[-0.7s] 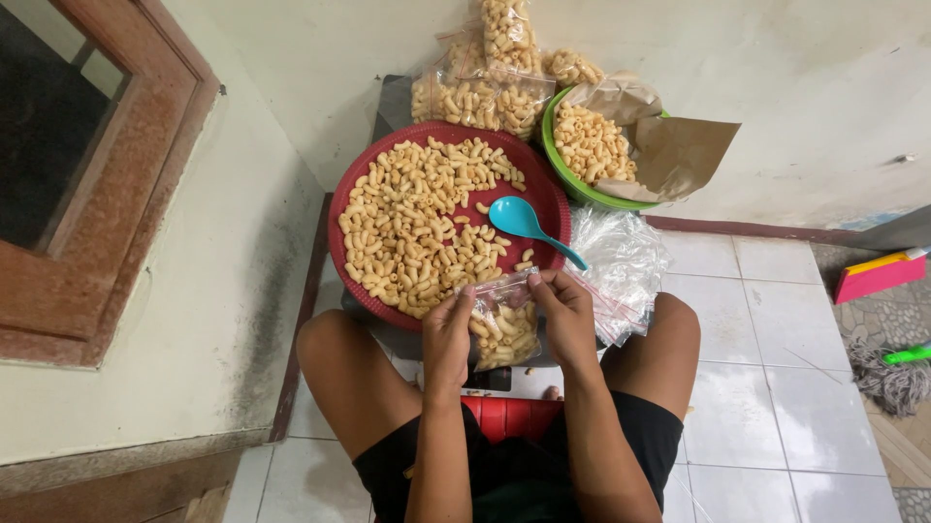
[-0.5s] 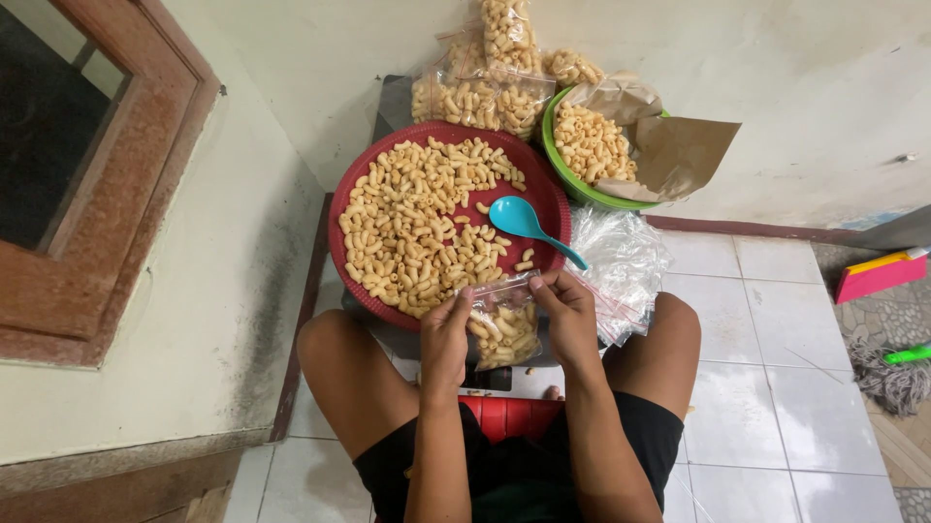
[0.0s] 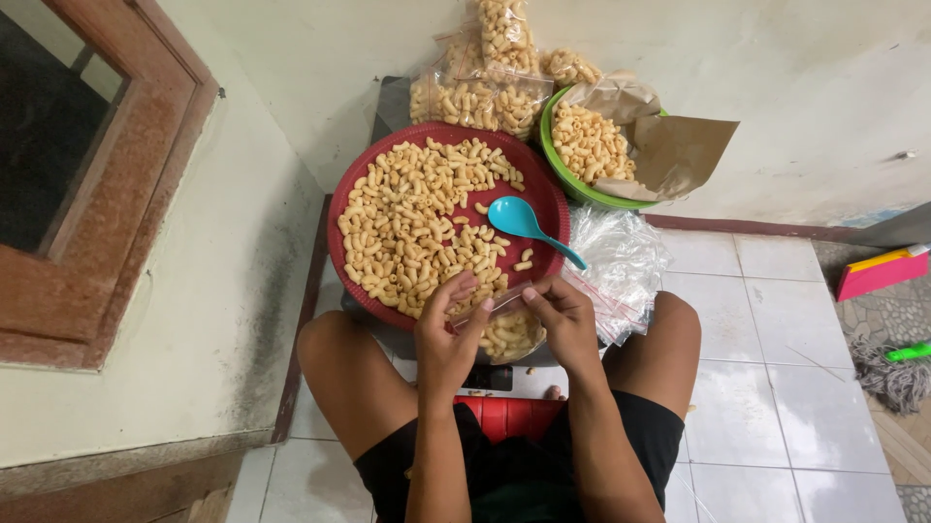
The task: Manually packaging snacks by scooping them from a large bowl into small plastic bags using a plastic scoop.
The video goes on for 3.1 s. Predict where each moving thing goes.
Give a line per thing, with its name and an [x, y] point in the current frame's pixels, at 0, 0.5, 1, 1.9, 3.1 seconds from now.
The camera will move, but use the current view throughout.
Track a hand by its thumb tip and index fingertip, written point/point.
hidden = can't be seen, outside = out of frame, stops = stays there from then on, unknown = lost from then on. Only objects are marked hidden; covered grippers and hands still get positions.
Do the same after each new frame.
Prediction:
small clear zip bag of snacks: [508, 328] [509, 341] [514, 342] [555, 314] [539, 85]
left hand: [493, 300]/[469, 271] [504, 315]/[499, 312] [502, 315]/[501, 317] [513, 316]/[514, 321] [387, 296]/[406, 322]
right hand: [522, 288]/[521, 293] [505, 310]/[507, 322] [506, 310]/[508, 323] [592, 277]/[583, 285] [545, 97]/[571, 90]

